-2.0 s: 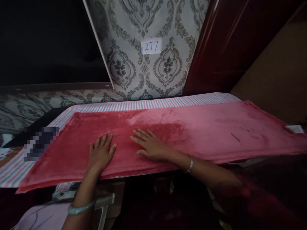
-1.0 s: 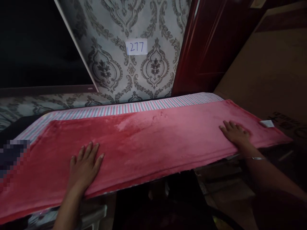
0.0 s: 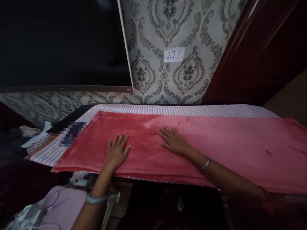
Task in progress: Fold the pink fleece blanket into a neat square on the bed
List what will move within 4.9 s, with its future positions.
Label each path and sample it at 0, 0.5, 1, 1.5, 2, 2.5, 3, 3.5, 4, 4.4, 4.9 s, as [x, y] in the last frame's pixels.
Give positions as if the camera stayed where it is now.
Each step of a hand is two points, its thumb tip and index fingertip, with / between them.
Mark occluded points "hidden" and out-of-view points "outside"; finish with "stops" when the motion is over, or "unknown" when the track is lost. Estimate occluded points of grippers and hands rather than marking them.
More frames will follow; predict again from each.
left hand: [129, 145]/[127, 136] [160, 156]/[161, 137] [116, 132]/[113, 126] [114, 132]/[110, 126] [113, 132]/[109, 126] [114, 131]/[110, 125] [133, 134]/[131, 125] [141, 153]/[144, 142] [113, 146]/[109, 137] stops
right hand: [160, 144]/[156, 132] [161, 144]/[156, 133] [161, 144]/[156, 134] [159, 142]/[156, 133] [117, 151]/[114, 141] [190, 127]/[191, 122] [205, 128]/[207, 124] [206, 128]/[207, 124] [201, 127]/[202, 123] [127, 159]/[119, 150] [141, 140]/[139, 131]

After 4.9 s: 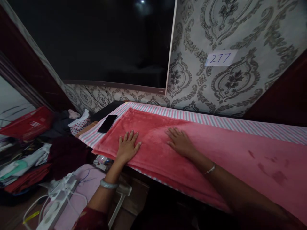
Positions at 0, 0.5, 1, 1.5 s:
left hand: [140, 142]/[137, 133] [139, 141]/[137, 133] [175, 142]/[175, 132] [152, 127]/[148, 122]
right hand: [167, 142]/[165, 132] [192, 145]/[190, 135] [187, 149]/[183, 138] [187, 149]/[183, 139]

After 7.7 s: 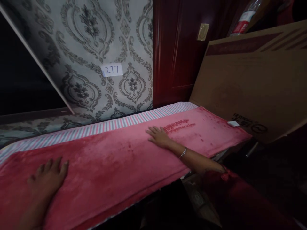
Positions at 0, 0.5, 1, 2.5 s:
right hand: [148, 139]/[146, 131] [181, 121]/[184, 119] [126, 154]/[123, 142] [167, 126]/[167, 121]

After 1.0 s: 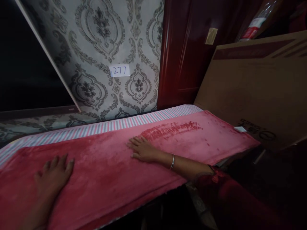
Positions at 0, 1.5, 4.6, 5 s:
pink fleece blanket: [138, 158] [138, 158] [137, 169] [132, 179]
right hand: [131, 155]/[128, 143] [172, 129]/[172, 123] [143, 156]/[138, 144] [141, 154]/[139, 145]

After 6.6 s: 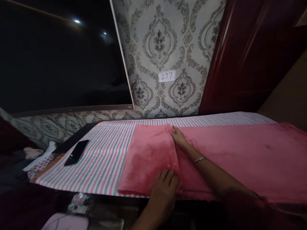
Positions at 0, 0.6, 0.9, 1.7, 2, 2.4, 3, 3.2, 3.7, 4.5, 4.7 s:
pink fleece blanket: [187, 160] [189, 160] [189, 160] [191, 159] [192, 160] [192, 159] [192, 161] [191, 161] [194, 157] stops
left hand: [174, 186]/[180, 178] [182, 186]/[187, 177] [190, 202]/[192, 181] [152, 133]/[149, 128] [153, 133]/[149, 128] [153, 133]/[149, 127] [153, 133]/[150, 128] [154, 133]/[150, 128] [154, 132]/[150, 127] [153, 151]/[150, 140] [153, 150]/[150, 139]
right hand: [170, 132]/[171, 126] [172, 129]/[173, 128] [172, 129]/[173, 130] [175, 130]/[175, 123] [176, 130]/[177, 123] [174, 124]/[176, 121] [175, 127]/[174, 127] [175, 127]/[174, 127] unknown

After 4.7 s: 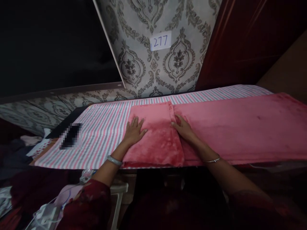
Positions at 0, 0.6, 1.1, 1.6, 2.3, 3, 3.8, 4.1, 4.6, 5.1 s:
pink fleece blanket: [185, 133] [186, 132] [186, 132] [187, 132] [187, 132] [186, 132] [183, 134] [183, 134] [182, 135] [176, 132]
left hand: [146, 129]/[143, 119] [148, 149]/[145, 134] [147, 157]/[149, 146] [150, 162]/[151, 152] [141, 152]/[146, 153] [139, 159]/[144, 157] [152, 123]/[148, 114] [152, 124]/[148, 115] [128, 135]/[124, 130] [129, 147]/[131, 139]
right hand: [171, 124]/[172, 115] [176, 141]/[173, 123] [183, 150]/[182, 134] [183, 158]/[176, 149] [185, 153]/[176, 151] [186, 162]/[178, 158] [158, 121]/[160, 113] [158, 122]/[160, 113] [156, 113]/[155, 107] unknown

